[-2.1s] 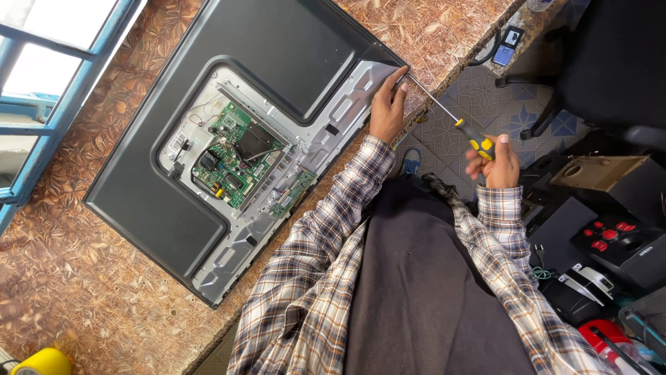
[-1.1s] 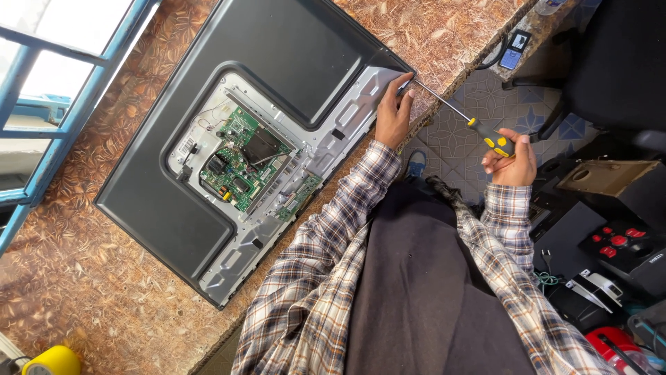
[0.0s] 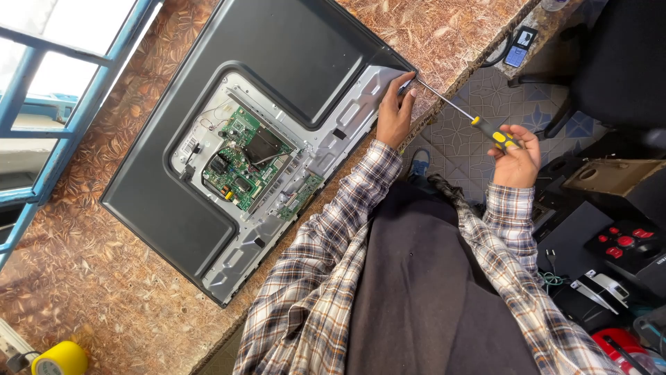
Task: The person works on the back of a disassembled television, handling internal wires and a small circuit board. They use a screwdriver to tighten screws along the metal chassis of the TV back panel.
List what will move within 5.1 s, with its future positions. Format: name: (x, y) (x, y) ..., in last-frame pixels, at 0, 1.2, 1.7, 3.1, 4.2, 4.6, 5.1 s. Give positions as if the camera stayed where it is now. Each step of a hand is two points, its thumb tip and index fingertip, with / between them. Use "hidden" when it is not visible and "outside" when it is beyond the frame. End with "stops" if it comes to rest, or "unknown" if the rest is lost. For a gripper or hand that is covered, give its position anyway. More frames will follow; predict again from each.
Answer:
yellow and black screwdriver: (479, 123) (479, 125) (480, 121) (486, 134) (390, 216) (359, 270) (317, 301)
left hand: (412, 92)/(415, 74) (415, 90)/(415, 75) (416, 89)/(415, 77) (389, 111)/(396, 129) (344, 237)/(351, 255) (317, 276)/(327, 277) (254, 315)/(259, 310)
right hand: (514, 144)/(515, 130) (529, 138)/(514, 127) (513, 143)/(514, 126) (522, 150)/(516, 145) (418, 239)/(409, 215) (386, 289)/(366, 267) (334, 310)/(322, 297)

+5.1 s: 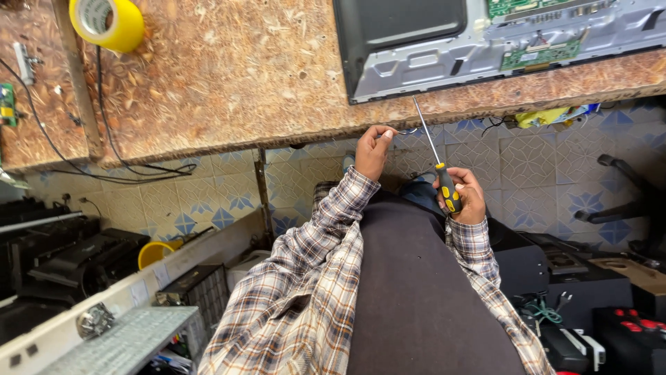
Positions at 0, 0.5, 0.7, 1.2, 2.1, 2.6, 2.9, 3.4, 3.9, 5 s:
yellow and black screwdriver: (441, 170) (387, 176) (382, 174) (380, 174) (375, 174) (367, 175) stops
left hand: (389, 131)/(396, 130) (344, 113)/(349, 97) stops
right hand: (459, 187)/(448, 170) (396, 186)/(395, 177) (390, 184)/(390, 177) (387, 185)/(388, 177) (375, 186)/(383, 178) (370, 178)/(356, 183) (364, 176)/(362, 179) (363, 177)/(369, 176) (359, 178)/(367, 177) (366, 178)/(359, 182)

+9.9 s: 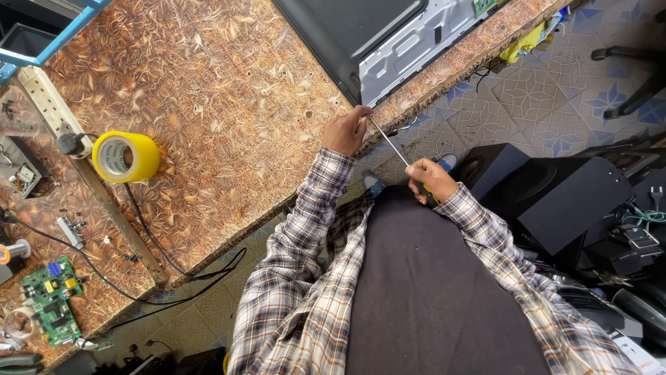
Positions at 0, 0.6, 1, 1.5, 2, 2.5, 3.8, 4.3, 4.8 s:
yellow and black screwdriver: (410, 168) (410, 170) (409, 169) (409, 170) (411, 171) (431, 169) (630, 63) outside outside
left hand: (364, 122)/(372, 112) (363, 120)/(371, 111) (364, 119)/(374, 112) (365, 120)/(371, 115) (364, 120)/(373, 114) (378, 110)/(382, 104) (607, 28)/(615, 39) outside outside
right hand: (407, 172)/(411, 173) (409, 167)/(407, 172) (404, 179)/(412, 170) (408, 175)/(407, 164) (406, 182)/(411, 172) (425, 180)/(430, 170) (622, 67)/(623, 65) outside outside

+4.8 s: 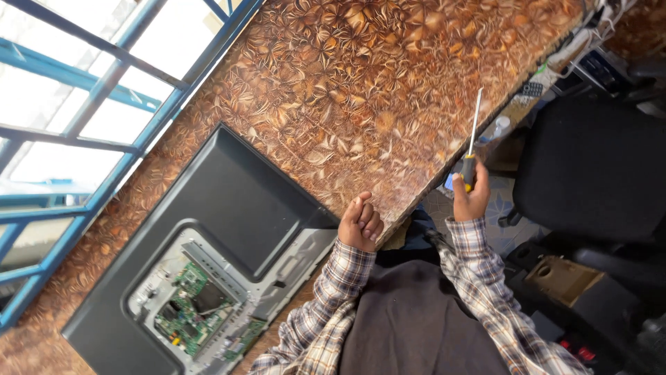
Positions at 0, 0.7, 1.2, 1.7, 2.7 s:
yellow and black screwdriver: (469, 157) (501, 18) (498, 18) (507, 22) hidden
left hand: (361, 198)/(370, 189) outside outside outside (327, 317)/(329, 305)
right hand: (453, 173)/(470, 156) (497, 37)/(510, 21) (496, 41)/(508, 20) (506, 45)/(516, 27) (418, 136)/(425, 127)

